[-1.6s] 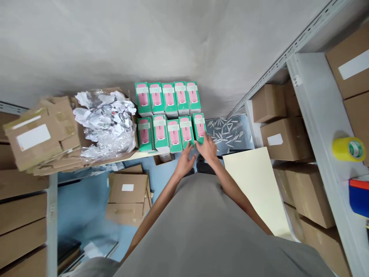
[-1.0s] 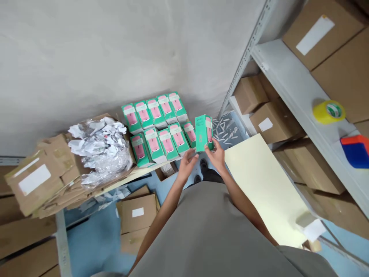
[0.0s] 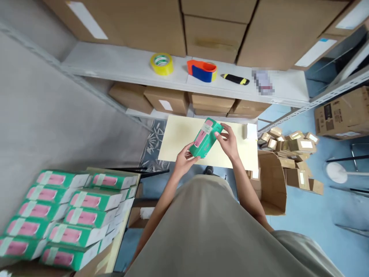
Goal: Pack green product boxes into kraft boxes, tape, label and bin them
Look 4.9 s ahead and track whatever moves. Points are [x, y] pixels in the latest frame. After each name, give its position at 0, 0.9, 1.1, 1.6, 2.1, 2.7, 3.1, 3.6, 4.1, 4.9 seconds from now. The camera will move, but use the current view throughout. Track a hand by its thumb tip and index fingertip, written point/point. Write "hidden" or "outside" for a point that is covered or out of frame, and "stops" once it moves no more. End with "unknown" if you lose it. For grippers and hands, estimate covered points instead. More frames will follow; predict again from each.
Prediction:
green product box: [205, 138] [220, 132] [212, 127] [193, 122] [188, 118] [220, 110] [211, 109] [201, 112] [194, 119] [197, 121]
left hand: [200, 158]/[194, 144] [216, 122]/[214, 119] [207, 114]/[206, 112] [181, 98]/[190, 104] [186, 99]/[188, 101] [216, 83]/[227, 87] [208, 99]/[213, 95] [201, 110]/[193, 97] [191, 126]/[187, 120] [195, 135]/[192, 129]
right hand: [214, 133]/[220, 123] [225, 145]/[230, 130] [214, 144]/[220, 133] [197, 135]/[195, 137] [189, 128]/[192, 125] [210, 125]/[213, 124] [212, 125]/[206, 125] [194, 132]/[210, 122] [197, 133]/[197, 126] [200, 133]/[202, 126]

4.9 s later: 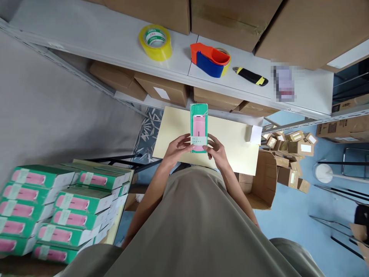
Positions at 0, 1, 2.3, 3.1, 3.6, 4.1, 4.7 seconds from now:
green product box: [199, 129] [194, 127] [204, 129] [198, 132] [192, 142] [204, 137] [201, 143]
left hand: [196, 147]/[192, 135] [195, 147]/[188, 138] [197, 147]/[190, 137] [183, 141]/[190, 145] unknown
right hand: [202, 145]/[204, 133] [200, 137]/[200, 133] [206, 135]/[206, 131] [209, 122]/[211, 116] [193, 154]/[190, 150] [206, 145]/[207, 139] [206, 144]/[199, 152]

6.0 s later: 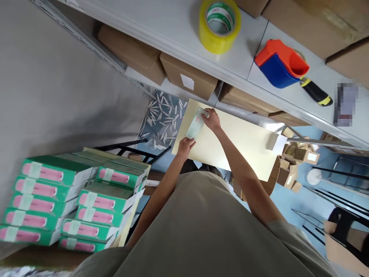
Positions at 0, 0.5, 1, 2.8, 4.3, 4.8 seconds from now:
kraft cardboard box: hidden hidden outside outside [245, 152] [240, 159]
left hand: [196, 138]/[191, 139] [188, 141]/[185, 142] [164, 190]/[165, 187] outside unknown
right hand: [202, 114]/[202, 111] [194, 121]/[197, 115] [170, 173]/[171, 168] outside [244, 160]/[249, 145] [247, 157]/[241, 150]

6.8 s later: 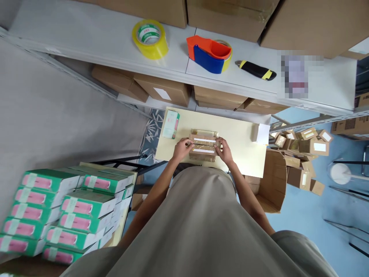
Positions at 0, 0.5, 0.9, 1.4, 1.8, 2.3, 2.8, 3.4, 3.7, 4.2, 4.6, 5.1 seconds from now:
orange and blue tape dispenser: [209, 55] [209, 55] [207, 54] [202, 133] [203, 146] [200, 156] [208, 155] [207, 145] stops
left hand: [192, 144]/[193, 144] [193, 116]/[196, 110] [195, 86]/[198, 76] [196, 146]/[194, 144] [195, 152]/[195, 150] [195, 148]/[193, 148] [187, 142]/[186, 145] [185, 138]/[184, 142] [185, 137]/[185, 141] [188, 140]/[188, 141] [197, 150]/[190, 135] [187, 141]/[188, 141]
right hand: [214, 145]/[215, 140] [213, 113]/[214, 103] [207, 62]/[211, 52] [197, 145]/[202, 140] [199, 155]/[201, 151] [200, 167]/[206, 161] [207, 158]/[217, 160] [205, 148]/[215, 148] stops

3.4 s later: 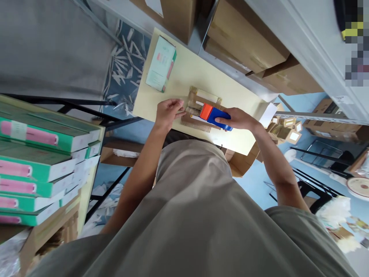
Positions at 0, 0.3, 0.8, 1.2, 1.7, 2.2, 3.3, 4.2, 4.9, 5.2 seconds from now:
kraft cardboard box: [201, 110] [201, 110] [201, 112] [205, 113] [204, 113] [204, 113] [209, 114] stops
orange and blue tape dispenser: [216, 117] [214, 115] [211, 115] [212, 115] [213, 116] [213, 117] [222, 120] [230, 130] [234, 127] [234, 127]
left hand: [185, 98]/[181, 103] [183, 97]/[181, 101] [185, 101]/[183, 102] [197, 119]/[191, 96] [184, 103]/[185, 103] [184, 100]/[187, 101] [204, 122]/[198, 100] [202, 121]/[195, 99] [193, 112]/[189, 102] [197, 107]/[193, 107]
right hand: [213, 121]/[221, 123] [210, 118]/[219, 121] [208, 117]/[216, 118] [208, 118]/[217, 121] [209, 119]/[216, 120] [208, 119]/[217, 121] [212, 123]/[221, 128] [227, 129]/[231, 132] [218, 118]/[219, 119] [215, 116]/[217, 122]

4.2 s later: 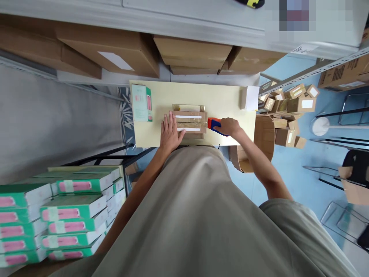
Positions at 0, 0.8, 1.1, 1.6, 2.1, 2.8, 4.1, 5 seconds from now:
kraft cardboard box: [190, 122] [188, 123] [188, 123] [184, 116] [184, 126] [182, 122] outside outside
left hand: [186, 130]/[174, 115] [177, 126]/[171, 119] [177, 120]/[176, 121] [168, 134]/[168, 125] [163, 122]/[165, 119] [166, 130]/[160, 125] outside outside
right hand: [215, 127]/[221, 128] [199, 121]/[203, 122] [197, 121]/[203, 124] [203, 125]/[205, 125] [201, 119]/[202, 117] [199, 121]/[200, 122] [37, 257]/[53, 234] [15, 274]/[31, 247]

